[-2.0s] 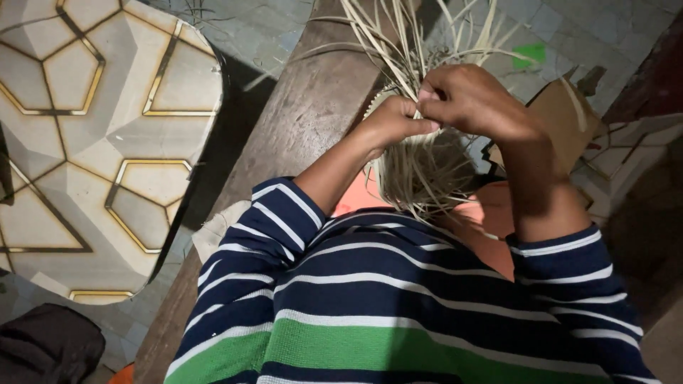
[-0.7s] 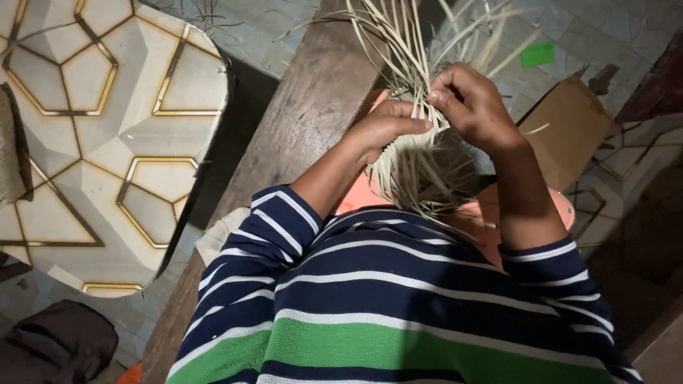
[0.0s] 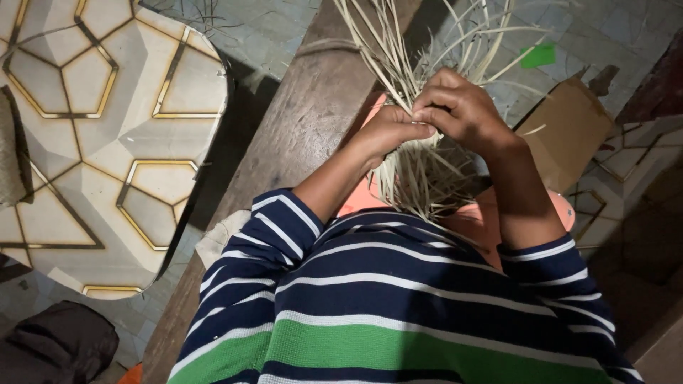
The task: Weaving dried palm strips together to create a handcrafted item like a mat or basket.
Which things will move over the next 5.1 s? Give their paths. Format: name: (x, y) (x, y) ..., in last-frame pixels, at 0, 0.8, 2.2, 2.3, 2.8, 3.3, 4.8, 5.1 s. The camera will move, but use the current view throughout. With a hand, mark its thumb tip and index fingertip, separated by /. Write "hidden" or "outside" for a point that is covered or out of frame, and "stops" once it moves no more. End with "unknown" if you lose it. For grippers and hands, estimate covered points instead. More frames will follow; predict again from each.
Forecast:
partly woven palm basket with loose strips: (425, 147) (426, 137) (427, 132) (426, 131) (422, 134) (420, 137) stops
left hand: (426, 134)/(428, 134) (430, 131)/(424, 134) (420, 130)/(426, 123) (422, 129)/(427, 120) (426, 122)/(405, 133) (415, 110)/(408, 102) (385, 141)/(382, 145) (399, 154)/(401, 143)
right hand: (423, 114)/(419, 115) (443, 142)/(447, 142) (507, 9)/(504, 14) (465, 82)/(457, 88) (434, 126)/(436, 95) (431, 130)/(431, 97) (427, 135)/(420, 113) (429, 135)/(422, 113)

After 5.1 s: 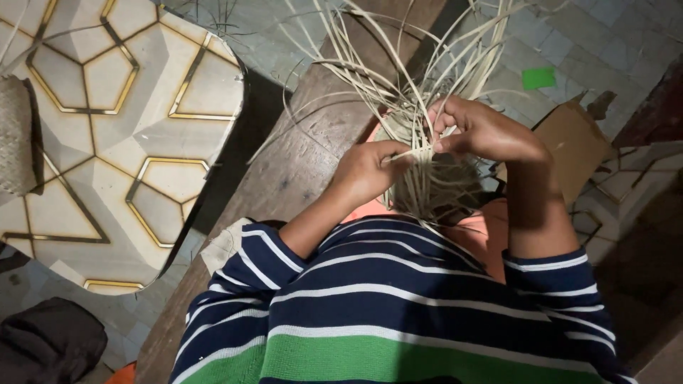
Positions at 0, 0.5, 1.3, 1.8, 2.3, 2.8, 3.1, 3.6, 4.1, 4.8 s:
partly woven palm basket with loose strips: (427, 149) (429, 148) (432, 149) (434, 152) (435, 154) (435, 155) (441, 152) (442, 140) (446, 140) (440, 148)
left hand: (408, 165)/(410, 155) (409, 160)/(413, 159) (415, 165)/(420, 158) (414, 167)/(418, 159) (423, 174)/(429, 163) (422, 166)/(428, 162) (429, 159)/(433, 154) (436, 160)/(439, 152) (430, 156)/(434, 148) (425, 159)/(425, 159)
right hand: (438, 148)/(432, 127) (438, 152)/(433, 130) (437, 146)/(447, 155) (439, 147)/(441, 145) (442, 156)/(443, 151) (446, 150)/(440, 137) (457, 140)/(455, 111) (413, 190)/(436, 158) (449, 148)/(455, 145) (430, 134)/(431, 134)

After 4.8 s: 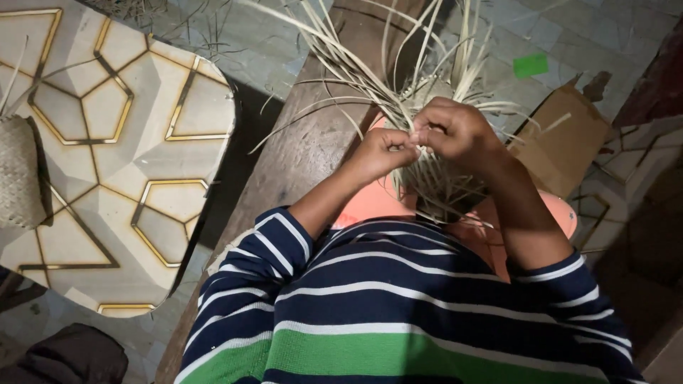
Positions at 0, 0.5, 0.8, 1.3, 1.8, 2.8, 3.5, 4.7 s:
left hand: (416, 159)/(415, 159) (417, 158)/(419, 158) (412, 140)/(417, 141) (416, 142)/(418, 132) (417, 137)/(419, 134) (419, 152)/(418, 145) (419, 148)/(419, 141) (413, 138)/(414, 143)
right hand: (417, 134)/(418, 134) (423, 128)/(424, 133) (429, 165)/(427, 157) (440, 146)/(444, 134) (427, 154)/(430, 154) (425, 126)/(423, 134) (420, 137)/(433, 131) (422, 132)/(438, 133)

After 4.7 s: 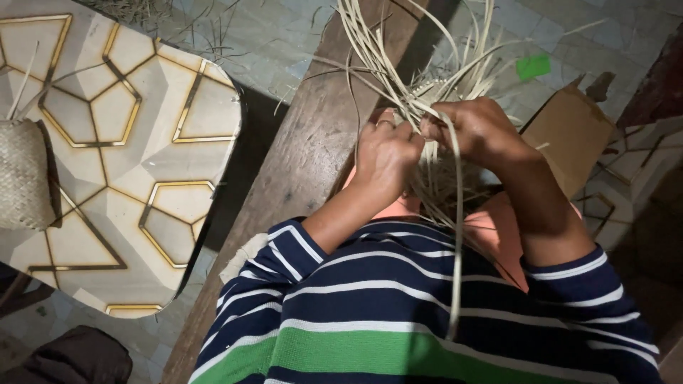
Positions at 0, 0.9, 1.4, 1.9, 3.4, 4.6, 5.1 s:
left hand: (415, 140)/(416, 144) (429, 159)/(420, 156) (427, 156)/(424, 158) (431, 148)/(421, 156) (434, 149)/(432, 140) (437, 167)/(439, 152) (436, 145)/(425, 140)
right hand: (424, 133)/(440, 135) (425, 130)/(428, 133) (451, 120)/(446, 111) (498, 121)/(502, 138) (446, 134)/(443, 122) (421, 129)/(432, 123) (446, 157)/(452, 145)

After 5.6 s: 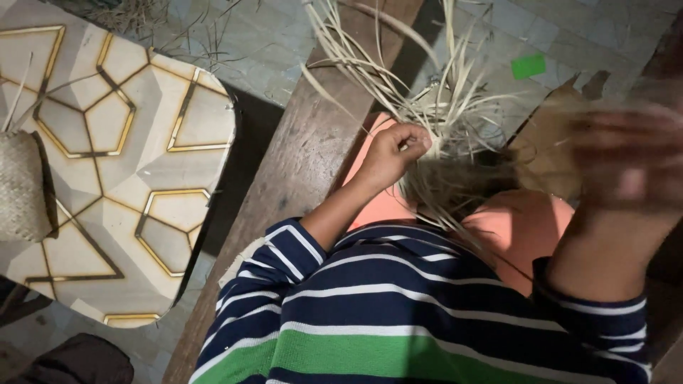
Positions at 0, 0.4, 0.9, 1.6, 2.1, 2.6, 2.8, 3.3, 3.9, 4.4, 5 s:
partly woven palm basket with loose strips: (440, 144) (428, 139) (427, 139) (422, 141) (425, 141) (425, 142) (425, 140) (424, 139) (423, 136) (427, 138) (434, 137)
left hand: (424, 146)/(426, 146) (419, 142)/(414, 143) (414, 139)/(416, 136) (407, 145)/(407, 138) (410, 138)/(407, 130) (415, 147)/(409, 124) (417, 148)/(399, 118) (414, 139)/(400, 121) (406, 144)/(394, 122) (406, 147)/(408, 137) (428, 139)/(425, 128)
right hand: (648, 129)/(608, 118) (420, 200)/(405, 193) (427, 180)/(443, 165) (411, 179)/(423, 173) (418, 175)/(424, 172) (433, 157)/(436, 148) (412, 136)/(418, 135) (423, 156)/(427, 149) (434, 204)/(432, 203) (559, 132)/(552, 134) (435, 170)/(443, 161)

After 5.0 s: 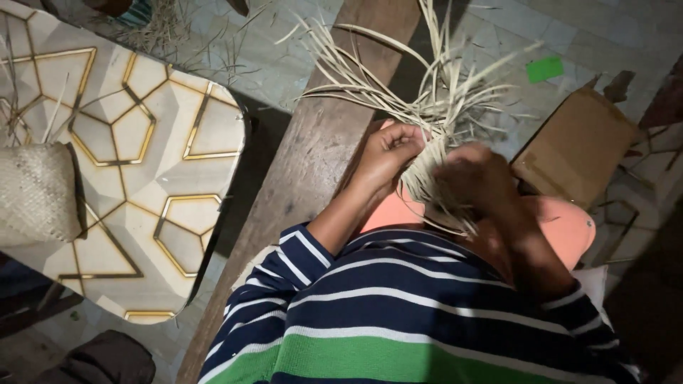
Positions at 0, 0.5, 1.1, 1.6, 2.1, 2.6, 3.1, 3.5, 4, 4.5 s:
left hand: (429, 146)/(426, 135) (425, 139)/(425, 132) (430, 154)/(429, 148) (434, 159)/(435, 148) (432, 158)/(436, 145) (428, 164)/(431, 158) (430, 146)/(431, 131) (423, 140)/(422, 129) (425, 135)/(426, 125) (430, 143)/(433, 138)
right hand: (437, 177)/(445, 168) (417, 171)/(438, 168) (436, 141)/(445, 136) (446, 132)/(446, 135) (444, 144)/(449, 143) (481, 97)/(497, 80) (433, 154)/(446, 153) (439, 160)/(438, 155) (428, 152)/(430, 152) (447, 130)/(439, 127)

